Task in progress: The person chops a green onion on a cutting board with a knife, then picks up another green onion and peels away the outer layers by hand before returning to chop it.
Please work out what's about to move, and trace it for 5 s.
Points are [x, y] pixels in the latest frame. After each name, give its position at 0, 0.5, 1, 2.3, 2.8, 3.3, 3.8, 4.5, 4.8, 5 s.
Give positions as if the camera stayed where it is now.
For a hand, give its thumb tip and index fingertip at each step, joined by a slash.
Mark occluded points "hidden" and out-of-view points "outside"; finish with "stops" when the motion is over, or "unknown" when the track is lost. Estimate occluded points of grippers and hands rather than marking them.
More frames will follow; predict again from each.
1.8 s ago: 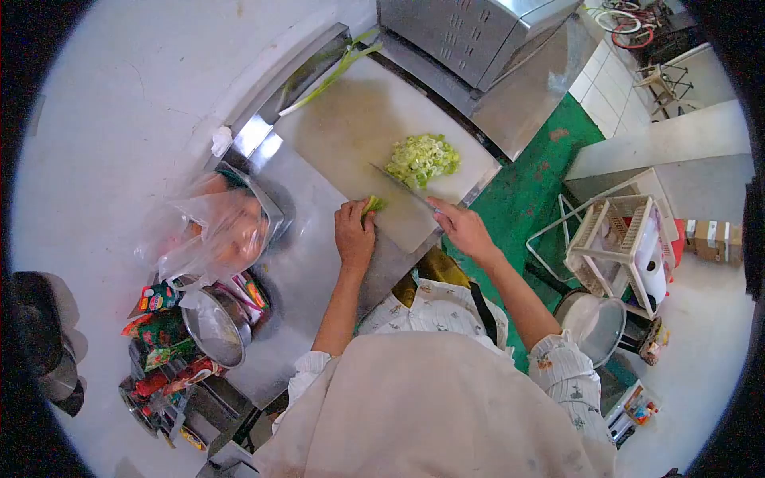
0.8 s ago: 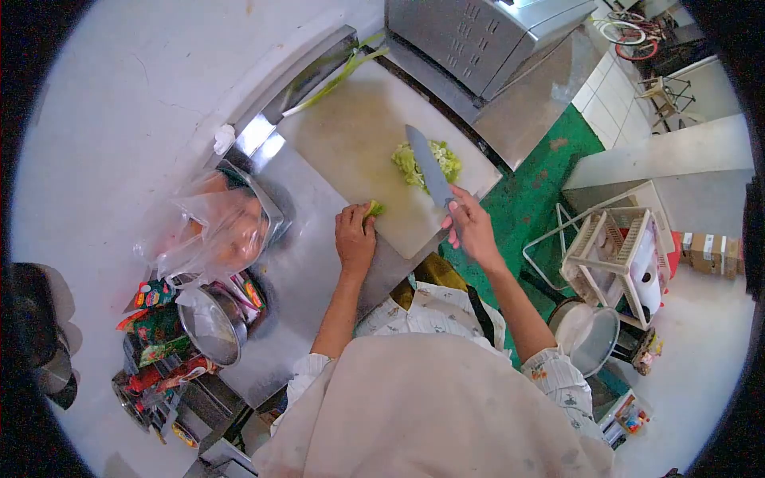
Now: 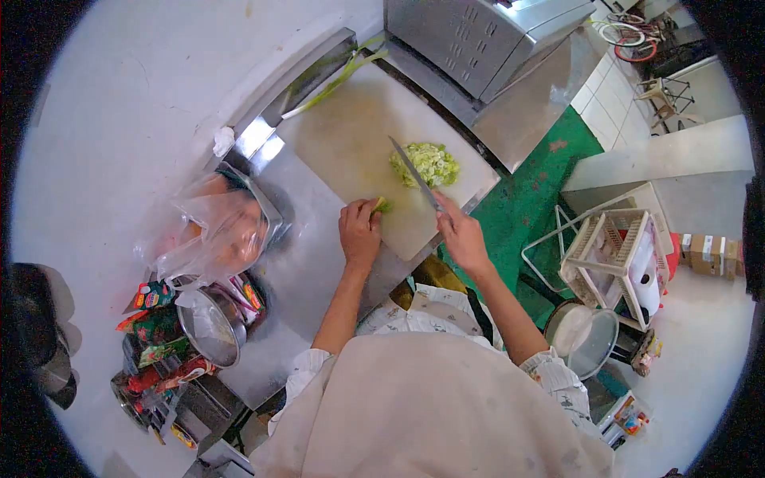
gray kitchen knife: [422, 185] [438, 183] [454, 194] [438, 188] [458, 181] [409, 213] [403, 208] [414, 216] [411, 215] [405, 211]
left hand: [376, 213]/[374, 197] [413, 196]/[420, 168] [426, 210]/[450, 187] [395, 189]/[415, 162] [369, 197]/[366, 176] [383, 207]/[377, 194] stops
right hand: [439, 212]/[437, 193] [453, 221]/[461, 194] [473, 209]/[461, 201] [462, 223]/[460, 209] [467, 211]/[469, 199] [430, 244]/[428, 223] [432, 250]/[418, 217] [436, 247]/[427, 220] [432, 244]/[419, 218] [430, 242]/[414, 213]

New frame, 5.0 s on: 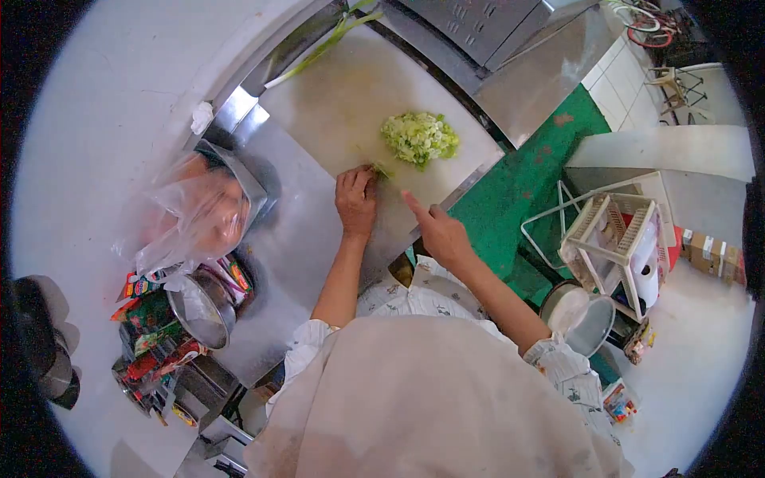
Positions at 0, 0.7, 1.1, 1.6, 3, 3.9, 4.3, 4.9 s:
gray kitchen knife: [397, 188] [401, 173] [397, 187] [402, 179] [399, 191] [399, 190] [391, 187] [392, 187]

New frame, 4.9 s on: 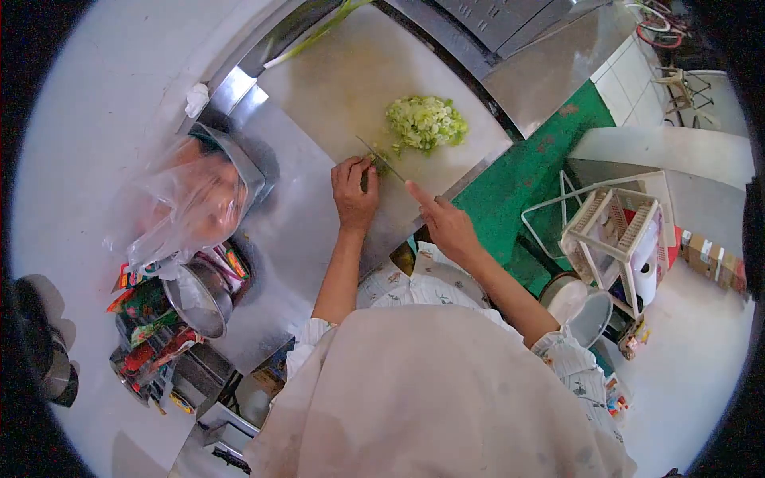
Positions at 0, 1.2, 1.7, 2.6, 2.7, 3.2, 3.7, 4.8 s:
right hand: [428, 212]/[412, 179] [430, 217]/[418, 182] [420, 206]/[404, 176] [429, 217]/[413, 183] [428, 217]/[410, 184] [420, 213]/[394, 179] [433, 204]/[418, 173] [430, 207]/[417, 175]

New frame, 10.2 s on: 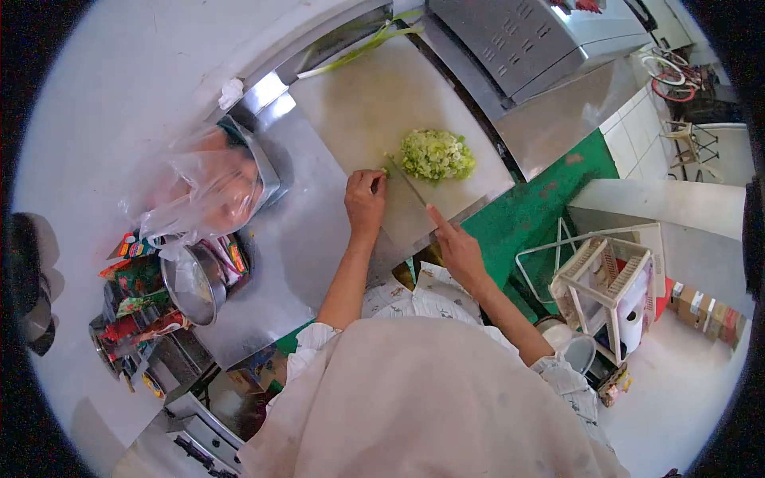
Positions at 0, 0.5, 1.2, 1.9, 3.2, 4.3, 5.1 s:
gray kitchen knife: [417, 195] [408, 193] [410, 195] [403, 189] [407, 197] [401, 193] [398, 193]
right hand: [441, 234]/[432, 202] [433, 224]/[419, 195] [440, 231]/[423, 199] [433, 219]/[415, 192] [438, 231]/[420, 201] [428, 221]/[411, 195] [429, 224]/[409, 192]

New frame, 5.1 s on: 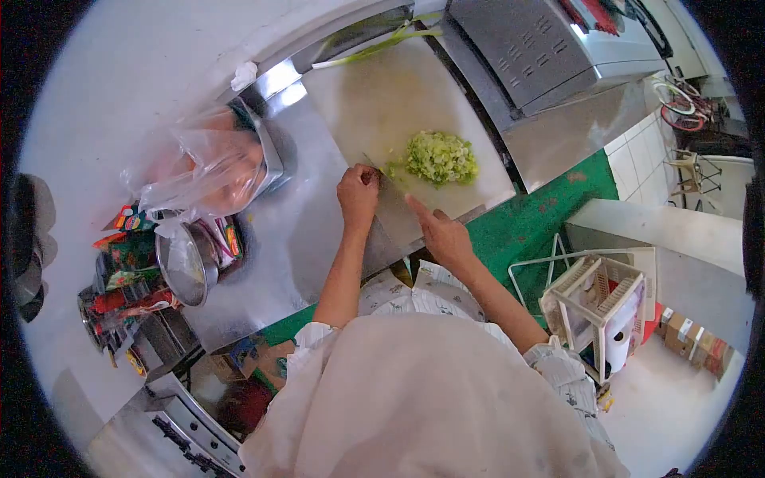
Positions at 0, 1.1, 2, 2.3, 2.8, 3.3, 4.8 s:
gray kitchen knife: [400, 191] [412, 194] [408, 190] [412, 195] [406, 194] [409, 195] [416, 194]
right hand: [428, 225]/[412, 192] [438, 228]/[425, 198] [434, 224]/[420, 195] [437, 228]/[427, 198] [433, 233]/[418, 194] [437, 231]/[425, 200] [437, 230]/[429, 199]

